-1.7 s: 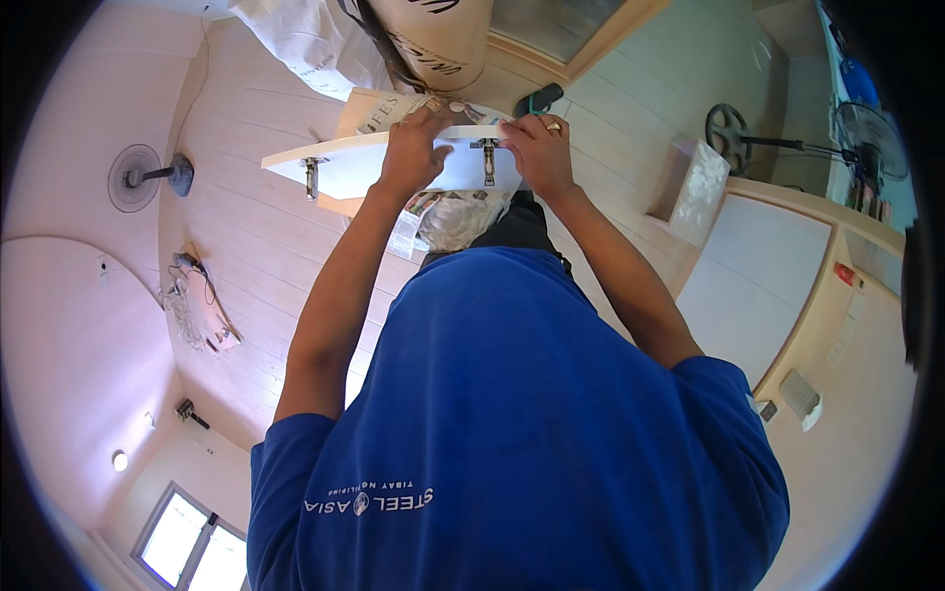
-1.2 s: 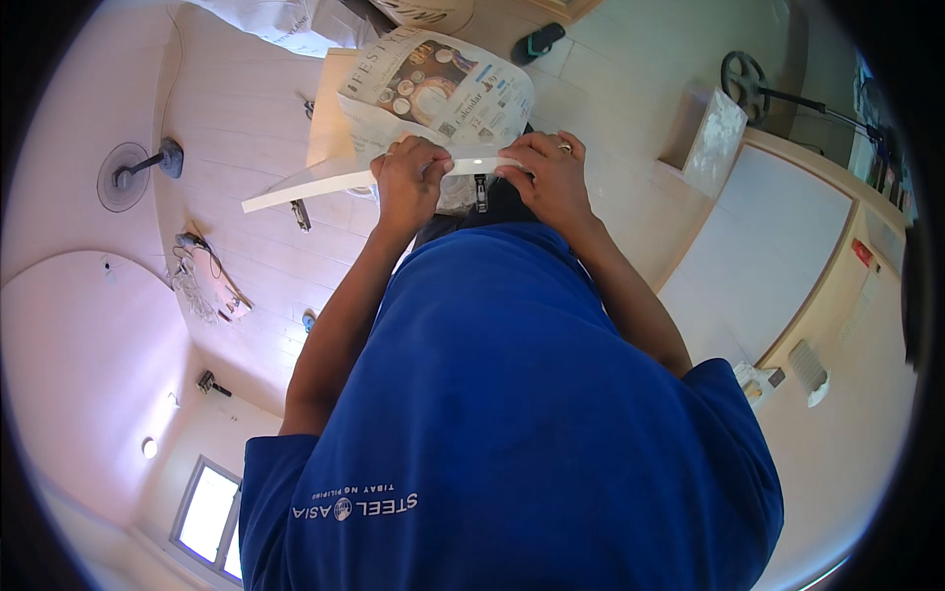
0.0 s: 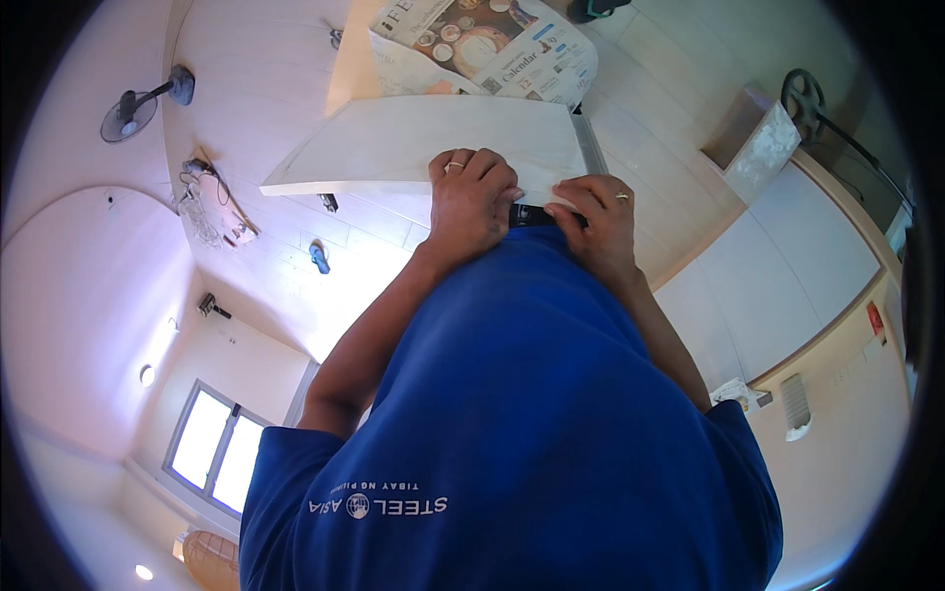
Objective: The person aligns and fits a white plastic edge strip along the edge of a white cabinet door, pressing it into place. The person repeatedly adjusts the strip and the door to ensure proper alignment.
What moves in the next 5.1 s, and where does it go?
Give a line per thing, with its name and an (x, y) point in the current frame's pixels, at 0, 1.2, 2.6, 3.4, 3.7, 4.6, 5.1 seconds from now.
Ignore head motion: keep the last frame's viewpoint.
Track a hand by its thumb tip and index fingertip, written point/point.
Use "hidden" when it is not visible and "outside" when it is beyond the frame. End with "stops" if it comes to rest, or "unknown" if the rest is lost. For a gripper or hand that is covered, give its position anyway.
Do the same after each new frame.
white cabinet door with hinges: (436, 143) (445, 125) (439, 111) (424, 106) (411, 122) (433, 143) (464, 132)
white plastic edge strip: (431, 189) (442, 135) (435, 96) (418, 88) (410, 120) (427, 175) (439, 157)
left hand: (512, 191)/(510, 188) (509, 152)/(514, 130) (435, 107)/(427, 74) (393, 100)/(387, 78) (363, 131)/(359, 117) (356, 170)/(353, 165) (380, 114)/(376, 117)
right hand: (551, 208)/(556, 192) (558, 159)/(550, 136) (485, 111)/(475, 85) (441, 104)/(429, 78) (436, 136)/(432, 115) (426, 187)/(433, 179) (397, 148)/(394, 130)

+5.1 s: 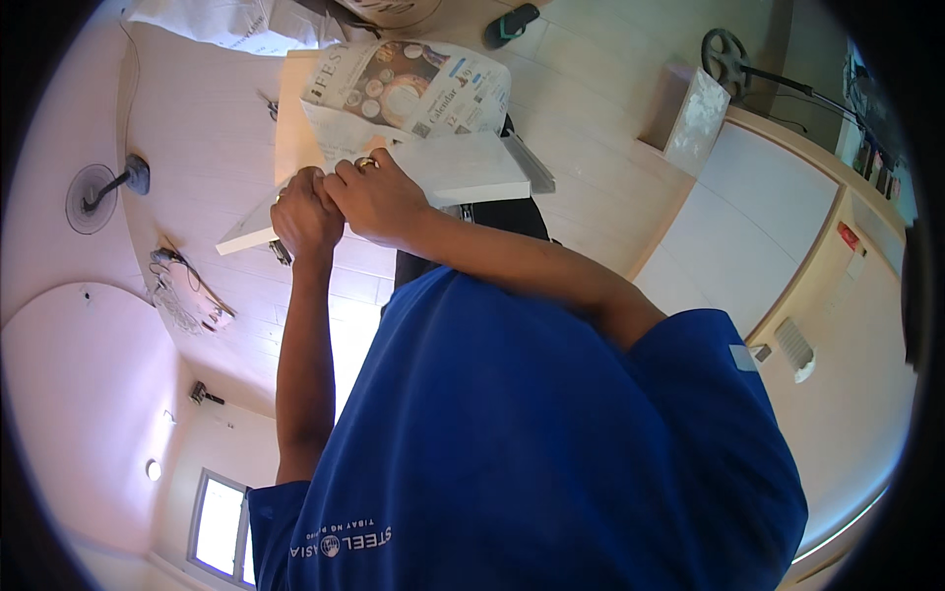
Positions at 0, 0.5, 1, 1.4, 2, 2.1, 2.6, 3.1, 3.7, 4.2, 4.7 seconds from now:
white cabinet door with hinges: (399, 174) (379, 173) (372, 179) (354, 186) (359, 178) (362, 176) (357, 166) (386, 152) (387, 166) (377, 166) (365, 164)
white plastic edge strip: (381, 202) (378, 189) (372, 190) (358, 195) (360, 186) (361, 181) (356, 165) (385, 151) (387, 166) (376, 164) (361, 158)
left hand: (320, 173)/(317, 177) (321, 156)/(318, 160) (423, 135)/(403, 120) (397, 132)/(355, 104) (234, 160)/(209, 160) (221, 164)/(202, 170) (210, 155)/(206, 169) (208, 153)/(204, 168) (211, 162)/(210, 177) stops
right hand: (341, 201)/(335, 186) (443, 144)/(445, 101) (472, 133)/(471, 96) (489, 133)/(480, 103) (497, 125)/(488, 97) (500, 123)/(492, 94) (399, 182)/(366, 151) (345, 208)/(313, 164) (493, 168)/(483, 119) (510, 167)/(505, 145) (451, 173)/(433, 146)

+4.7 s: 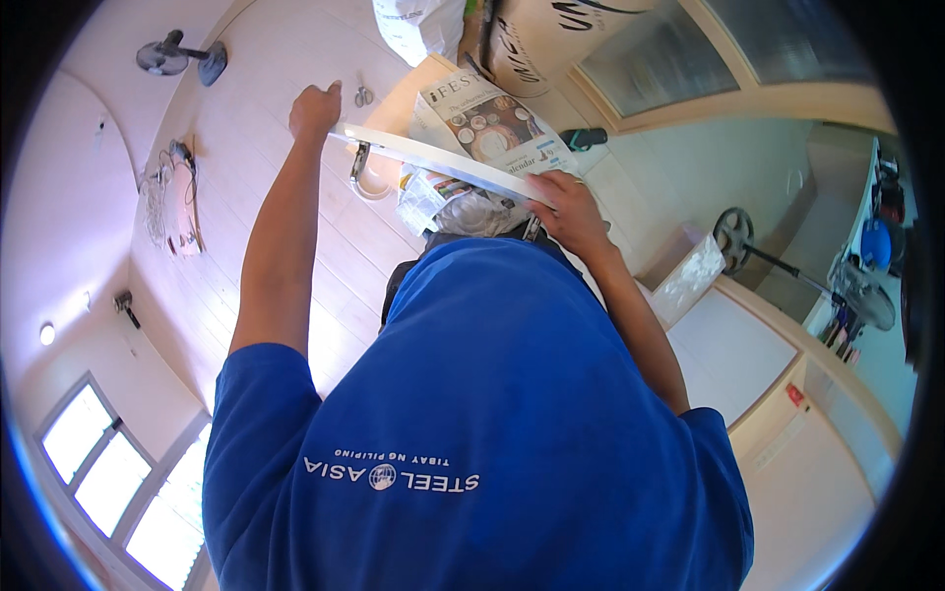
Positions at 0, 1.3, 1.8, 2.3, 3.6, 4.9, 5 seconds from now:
white cabinet door with hinges: (458, 167) (441, 158) (438, 154) (463, 176) (451, 168) stops
white plastic edge strip: (458, 161) (444, 146) (430, 126) (411, 113) (450, 151) (456, 172) (456, 171)
left hand: (339, 83)/(319, 98) (352, 85)/(342, 97) (356, 58)/(362, 82) (362, 62)/(361, 72) (348, 74)/(339, 95) (476, 131)/(455, 102) (431, 113)/(407, 88)
right hand: (527, 206)/(527, 180) (473, 173)/(469, 155) (461, 153)/(456, 135) (391, 134)/(385, 124) (517, 200)/(503, 171) (517, 207)/(501, 181) (517, 212)/(501, 186)

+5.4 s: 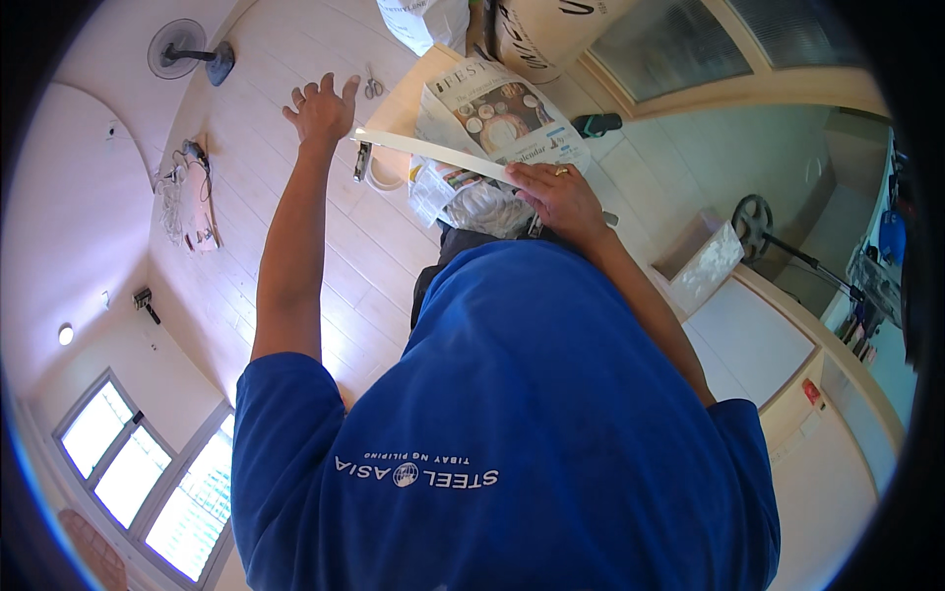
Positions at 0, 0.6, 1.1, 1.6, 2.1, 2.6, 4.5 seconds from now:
white cabinet door with hinges: (472, 163) (483, 171) (467, 174) (483, 176) (480, 177) (478, 182) (463, 183)
white plastic edge strip: (472, 163) (482, 174) (462, 186) (471, 190) (466, 188) (462, 197) (452, 204)
left hand: (356, 79)/(328, 74) (347, 84)/(324, 89) (334, 96)/(317, 106) (329, 97)/(318, 108) (329, 96)/(315, 116) (321, 106)/(311, 119) (322, 115)/(311, 122)
right hand: (523, 194)/(509, 171) (584, 210)/(580, 203) (566, 231)/(569, 214) (566, 236)/(595, 201) (562, 221)/(570, 214) (556, 232)/(578, 213) (550, 240)/(551, 226)

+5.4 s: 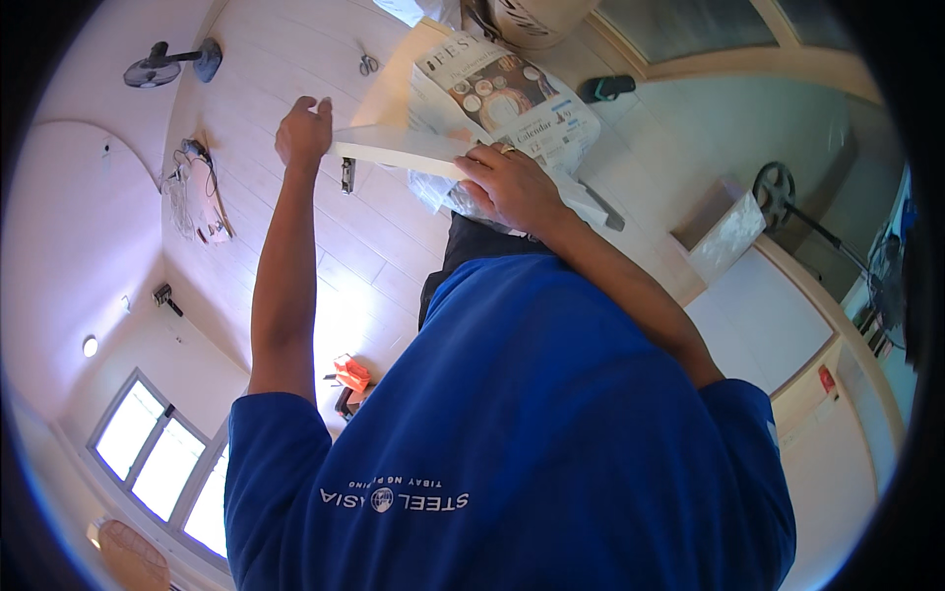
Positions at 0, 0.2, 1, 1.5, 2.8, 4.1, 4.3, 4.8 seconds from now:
white cabinet door with hinges: (465, 163) (458, 159) (447, 156) (433, 154) (456, 157) (472, 156) (469, 154) (461, 173)
white plastic edge strip: (458, 171) (453, 164) (448, 150) (433, 144) (455, 154) (472, 156) (469, 154) (448, 197)
left hand: (327, 100)/(311, 104) (334, 89)/(322, 96) (347, 144)/(349, 128) (369, 145)/(366, 126) (451, 161)/(450, 139) (484, 118)/(479, 108) (492, 118)/(479, 110) (366, 120)/(348, 113)
right hand: (466, 188)/(459, 163) (472, 184)/(465, 158) (475, 178)/(470, 155) (478, 172)/(476, 150) (477, 167)/(473, 149) (511, 184)/(516, 156) (528, 192)/(528, 165) (517, 229)/(519, 198)

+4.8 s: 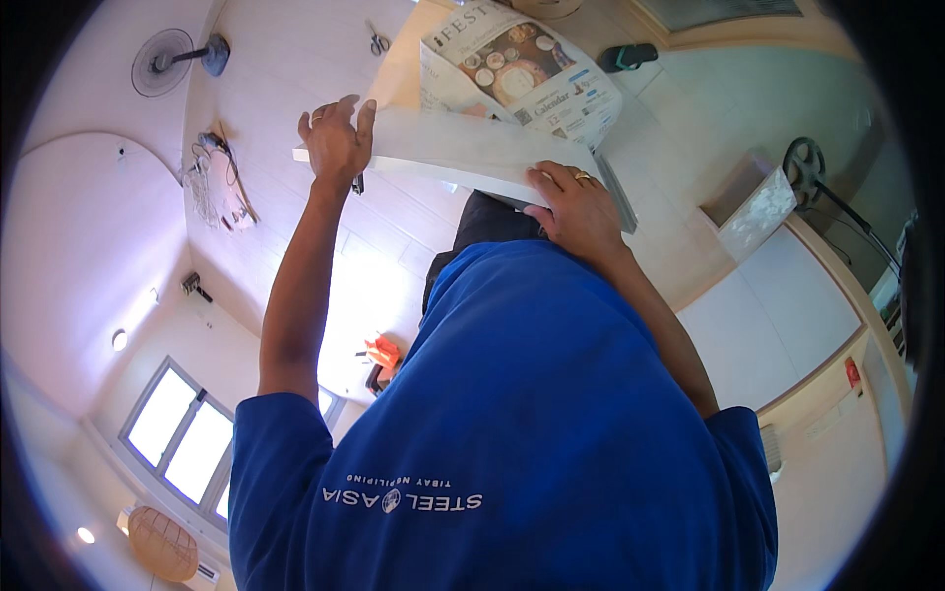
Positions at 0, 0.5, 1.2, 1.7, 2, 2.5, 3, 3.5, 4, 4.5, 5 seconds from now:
white cabinet door with hinges: (472, 152) (466, 173) (454, 164) (455, 164) (455, 161) (436, 132) (441, 131) (452, 128) (439, 144) stops
white plastic edge strip: (461, 177) (451, 221) (435, 210) (442, 209) (443, 205) (434, 133) (441, 127) (448, 119) (439, 148) (431, 169) (433, 156)
left hand: (370, 104)/(352, 99) (369, 143)/(352, 136) (376, 141)/(365, 137) (387, 143)/(374, 145) (400, 143)/(381, 146) (310, 124)/(318, 112) (321, 112)/(331, 111) (319, 100)/(334, 103) (324, 137)/(327, 123) (315, 152)/(321, 139) (332, 141)/(321, 128)
right hand: (534, 208)/(534, 175) (537, 247)/(529, 202) (516, 241)/(529, 198) (525, 241)/(536, 198) (528, 238)/(539, 194) (542, 181)/(557, 139) (549, 175)/(557, 140) (545, 164)/(554, 129) (543, 190)/(552, 151) (542, 205)/(552, 167) (541, 190)/(550, 150)

